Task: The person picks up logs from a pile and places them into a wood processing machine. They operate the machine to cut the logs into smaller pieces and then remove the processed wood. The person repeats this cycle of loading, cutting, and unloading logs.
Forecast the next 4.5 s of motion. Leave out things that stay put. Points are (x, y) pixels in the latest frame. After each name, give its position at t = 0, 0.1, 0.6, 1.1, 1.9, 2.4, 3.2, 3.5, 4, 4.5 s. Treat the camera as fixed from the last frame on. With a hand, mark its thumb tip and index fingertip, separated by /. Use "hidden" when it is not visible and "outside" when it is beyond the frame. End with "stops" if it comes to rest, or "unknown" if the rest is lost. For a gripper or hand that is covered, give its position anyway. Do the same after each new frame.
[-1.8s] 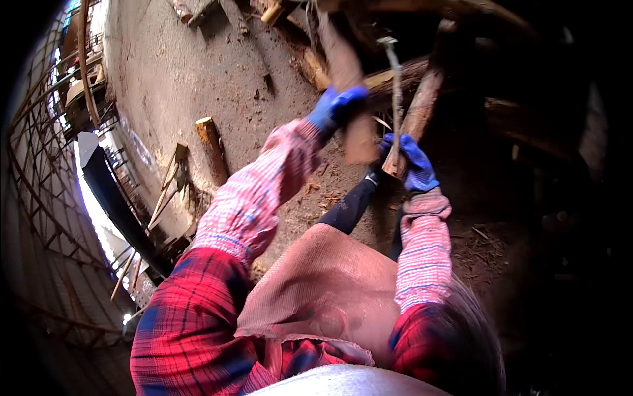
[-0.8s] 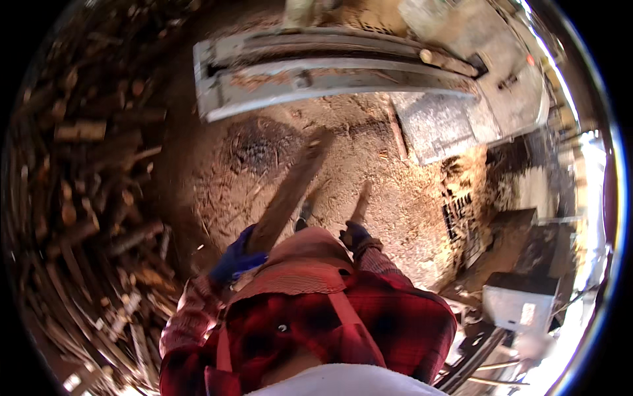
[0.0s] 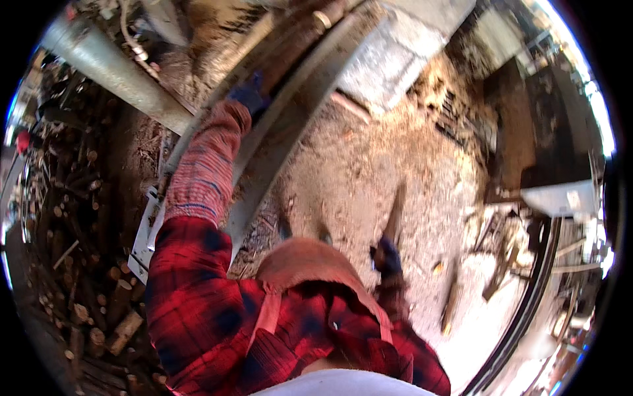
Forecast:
flat-sided brown log: (287, 54) (275, 57) (292, 41) (292, 41) hidden hidden hidden hidden hidden hidden
thin brown log: (396, 213) (394, 176) (272, 138) (210, 145) hidden hidden hidden hidden hidden hidden
pale log with peeling bark: hidden hidden hidden hidden (296, 375) (296, 375) (303, 375) (313, 385) outside outside
thick rough grey-barked log: hidden hidden hidden hidden (334, 371) (334, 371) (337, 368) (338, 366) (305, 374) (314, 285)
left hand: (265, 96)/(256, 73) (271, 102)/(261, 80) (282, 226)/(256, 198) (192, 194)/(179, 175) (324, 365)/(326, 363) (329, 360)/(332, 357) (312, 360)/(308, 369) (314, 367)/(314, 367) outside/(334, 392) (279, 394)/(275, 372)
right hand: (376, 245)/(379, 239) (384, 214)/(376, 211) (272, 148)/(261, 146) (221, 245)/(216, 217) (263, 339)/(259, 339) (275, 366)/(273, 364) (336, 325)/(327, 325) (332, 341)/(335, 333) (302, 358)/(310, 352) (318, 263)/(318, 270)

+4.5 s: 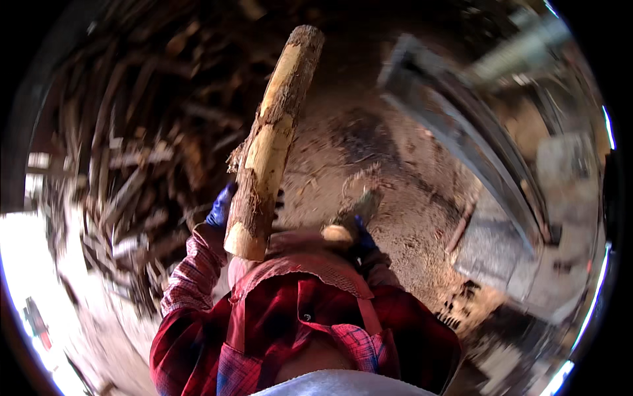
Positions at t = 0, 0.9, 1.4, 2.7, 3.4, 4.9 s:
pale log with peeling bark: (274, 134) (524, 171) (538, 185) (538, 185) (538, 185) hidden
thick rough grey-barked log: (351, 218) (366, 275) (434, 278) (490, 71) (510, 136) hidden
left hand: (240, 177)/(269, 173) (483, 156)/(493, 141) (418, 254)/(441, 268) (390, 78)/(412, 42) (458, 123)/(474, 109) (217, 179)/(223, 184)
right hand: (365, 220)/(352, 220) (362, 279)/(364, 272) (405, 290)/(401, 275) (486, 98)/(481, 91) (448, 131)/(457, 124) (163, 76)/(164, 63)

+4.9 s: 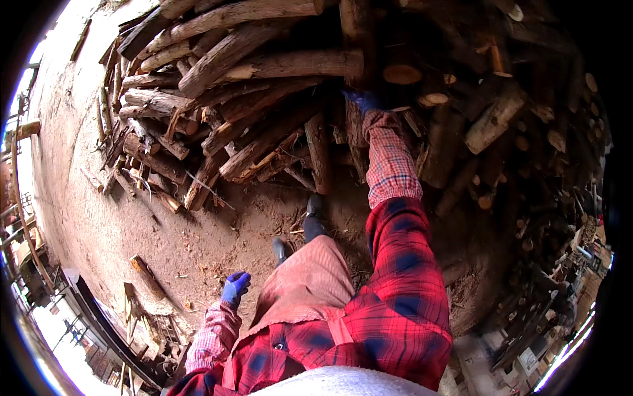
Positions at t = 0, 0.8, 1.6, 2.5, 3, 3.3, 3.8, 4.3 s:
reddish log with pale stripped end: (357, 84) (396, 277) outside outside stops
thick brown log: (228, 54) (228, 54) (228, 54) (228, 54) (228, 54) (249, 38) (278, 91) outside
smooth tan log: (292, 65) (292, 65) (292, 65) (292, 65) (292, 65) (280, 64) (342, 158) (300, 347)
left hand: (247, 275)/(247, 273) (326, 273)/(332, 247) outside (388, 338)/(405, 331) (209, 103)/(200, 77) (233, 68)/(231, 35) (256, 108)/(271, 110) (374, 386)/(407, 371)
right hand: (348, 94)/(373, 74) (391, 270)/(397, 252) outside (331, 323)/(334, 322) (300, 115)/(321, 84) (316, 72)/(314, 43) (348, 213)/(372, 198) (286, 347)/(281, 342)

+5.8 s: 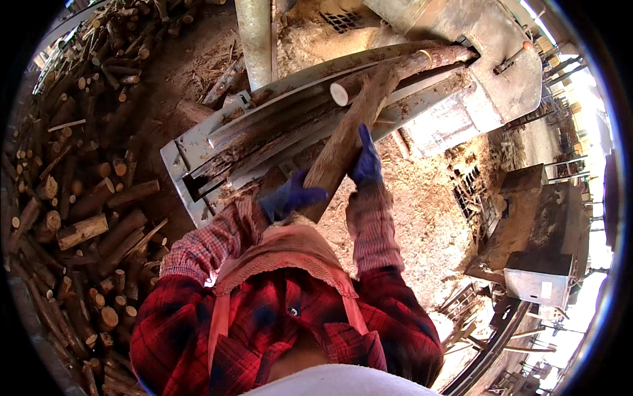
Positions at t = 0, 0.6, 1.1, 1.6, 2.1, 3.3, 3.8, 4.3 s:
smooth tan log: (348, 144) (280, 117) (208, 224) stops
long light brown log: hidden hidden hidden hidden (148, 371) (137, 287) (273, 88) (320, 106)
brown log with furrowed bark: hidden hidden hidden hidden hidden (223, 299) (425, 207) (335, 114)
left hand: (323, 192)/(322, 171) (249, 153)/(247, 118) (240, 226)/(223, 215) (310, 348)/(315, 348) (184, 373)/(184, 377) (164, 334)/(162, 316) (242, 144)/(231, 112) (286, 137)/(290, 109)
right hand: (359, 133)/(347, 127) (251, 191)/(283, 153) (241, 274)/(241, 276) (217, 339)/(212, 339) (182, 364)/(186, 359) (236, 297)/(235, 303) (407, 235)/(406, 218) (332, 172)/(358, 151)

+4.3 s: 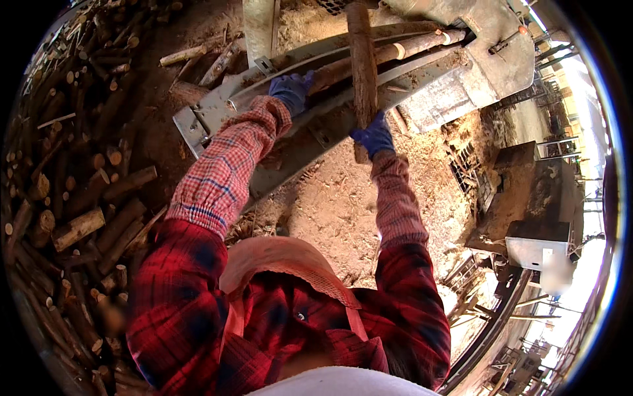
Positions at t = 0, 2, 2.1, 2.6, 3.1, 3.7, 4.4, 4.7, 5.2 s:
brown log with furrowed bark: (362, 74) (204, 276) (204, 276) (204, 276) (204, 276) (204, 276) (204, 276) hidden hidden
knotty mottled log: hidden hidden hidden (195, 362) (190, 359) (165, 329) (288, 98) (326, 77) (358, 66)
slender reddish-brown log: hidden hidden hidden (196, 348) (190, 346) (235, 260) (410, 176) (450, 143) (340, 95)
left hand: (307, 100)/(310, 74) (201, 312)/(200, 311) (204, 324)/(206, 325) (213, 360)/(215, 362) (208, 355)/(200, 361) (187, 336)/(197, 323) (232, 149)/(227, 114) (251, 134)/(250, 100) (276, 124)/(278, 92)
right hand: (355, 132)/(376, 113) (206, 315)/(199, 305) (204, 316)/(195, 304) (206, 339)/(210, 334) (207, 354)/(213, 351) (252, 261)/(253, 268) (389, 209)/(383, 204) (411, 197)/(406, 188) (332, 152)/(343, 145)

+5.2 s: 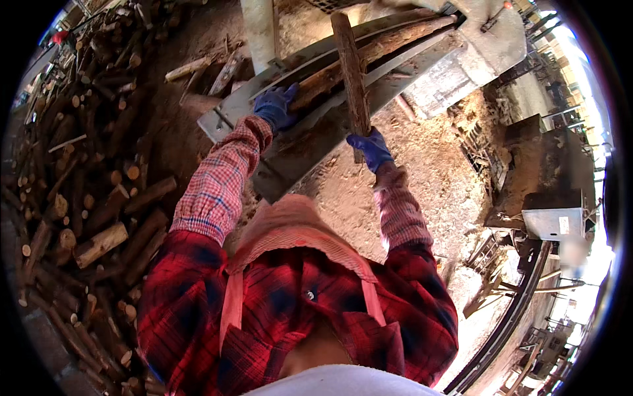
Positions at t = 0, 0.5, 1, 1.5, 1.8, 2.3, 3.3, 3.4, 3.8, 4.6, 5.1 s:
knotty mottled log: (364, 55) (351, 69) (387, 49) (387, 49) (387, 49) (387, 49) hidden hidden hidden hidden hidden
slender reddish-brown log: (351, 84) (391, 43) (342, 104) (295, 162) (272, 108) (304, 87) hidden hidden hidden (386, 39) (386, 39)
reddish log with branch knot: (209, 377) (209, 377) (209, 377) (209, 377) (209, 377) (209, 377) (209, 377) (209, 377) (205, 365) (167, 257) (201, 111)
left hand: (295, 116)/(293, 87) (290, 112)/(295, 89) (320, 162)/(328, 157) (254, 246)/(247, 208) (232, 219)/(214, 182) (253, 140)/(253, 113) (240, 360)/(240, 366) (237, 367)/(231, 373) (227, 368)/(221, 368) (214, 307)/(197, 286) (220, 162)/(190, 125)
right hand: (350, 137)/(359, 130) (374, 99)/(394, 87) (336, 159)/(322, 154) (306, 154)/(291, 153) (241, 136)/(249, 114) (285, 199)/(297, 175) (215, 325)/(211, 321) (221, 335)/(217, 331) (234, 306)/(233, 301) (183, 220)/(175, 222) (229, 136)/(252, 80)

